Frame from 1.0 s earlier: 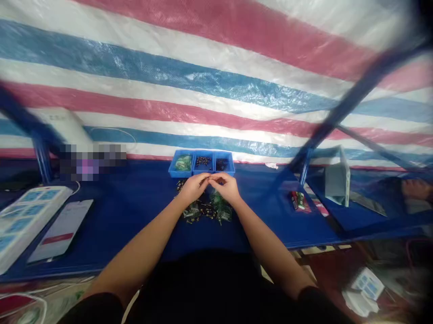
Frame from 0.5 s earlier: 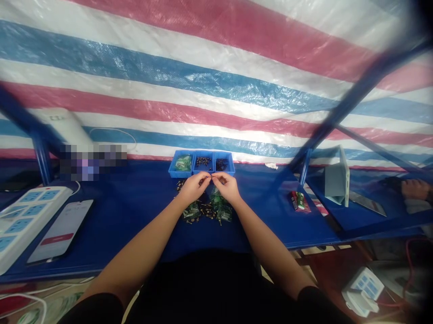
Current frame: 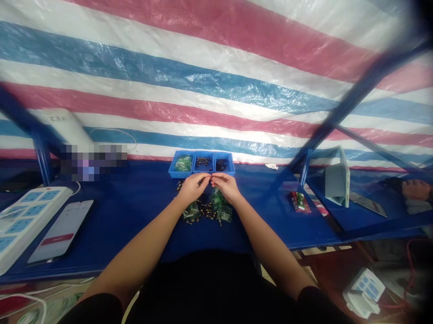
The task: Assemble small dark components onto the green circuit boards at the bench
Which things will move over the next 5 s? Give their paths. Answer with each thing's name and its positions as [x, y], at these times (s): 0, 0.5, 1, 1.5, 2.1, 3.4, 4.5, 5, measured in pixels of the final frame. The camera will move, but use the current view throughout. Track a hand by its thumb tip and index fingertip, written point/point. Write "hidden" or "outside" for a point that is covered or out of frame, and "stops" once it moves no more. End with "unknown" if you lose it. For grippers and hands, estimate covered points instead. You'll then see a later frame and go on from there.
left hand: [208, 178]/[212, 176] [198, 174]/[202, 172] [199, 175]/[203, 173] [210, 182]/[211, 178] [210, 180]/[212, 181] [207, 178]/[208, 182] [208, 178]/[208, 182] [208, 179]/[209, 176]
right hand: [213, 178]/[212, 175] [212, 184]/[207, 181] [208, 188]/[205, 188] [216, 176]/[214, 175] [211, 179]/[212, 179] stops

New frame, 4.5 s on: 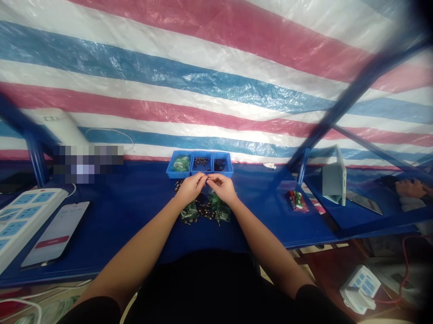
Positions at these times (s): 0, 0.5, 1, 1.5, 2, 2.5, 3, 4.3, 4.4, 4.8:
left hand: [206, 178]/[206, 182] [207, 179]/[208, 176] [206, 179]/[208, 180] [207, 179]/[209, 177] [206, 179]/[209, 182] [206, 179]/[209, 179] [201, 175]/[203, 173] [201, 182]/[200, 184] [201, 182]/[201, 184] [201, 182]/[203, 183]

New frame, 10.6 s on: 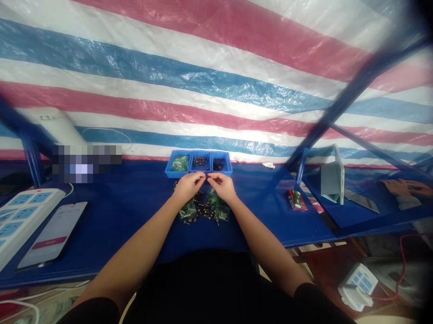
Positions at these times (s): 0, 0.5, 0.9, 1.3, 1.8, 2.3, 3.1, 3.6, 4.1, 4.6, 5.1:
right hand: [209, 179]/[208, 176] [209, 179]/[209, 175] [210, 179]/[208, 175] [209, 179]/[209, 176] [216, 175]/[215, 173] [215, 175]/[214, 170] [204, 193]/[204, 193] [210, 180]/[207, 181] [208, 180]/[208, 178] stops

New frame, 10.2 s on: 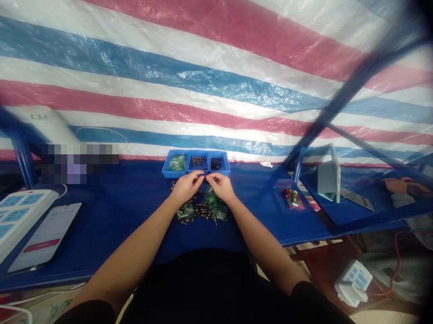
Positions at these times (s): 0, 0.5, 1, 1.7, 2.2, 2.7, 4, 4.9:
small dark component: [205, 176] [205, 176] [205, 176] [207, 175] [211, 174] [214, 168] hidden hidden
small dark component: hidden hidden hidden hidden hidden hidden [204, 188] [205, 178]
right hand: [209, 177]/[206, 179] [208, 178]/[207, 177] [208, 178]/[206, 176] [209, 176]/[209, 176] [214, 174]/[214, 174] [217, 171]/[216, 165] [205, 192]/[201, 192] [207, 180]/[206, 176]

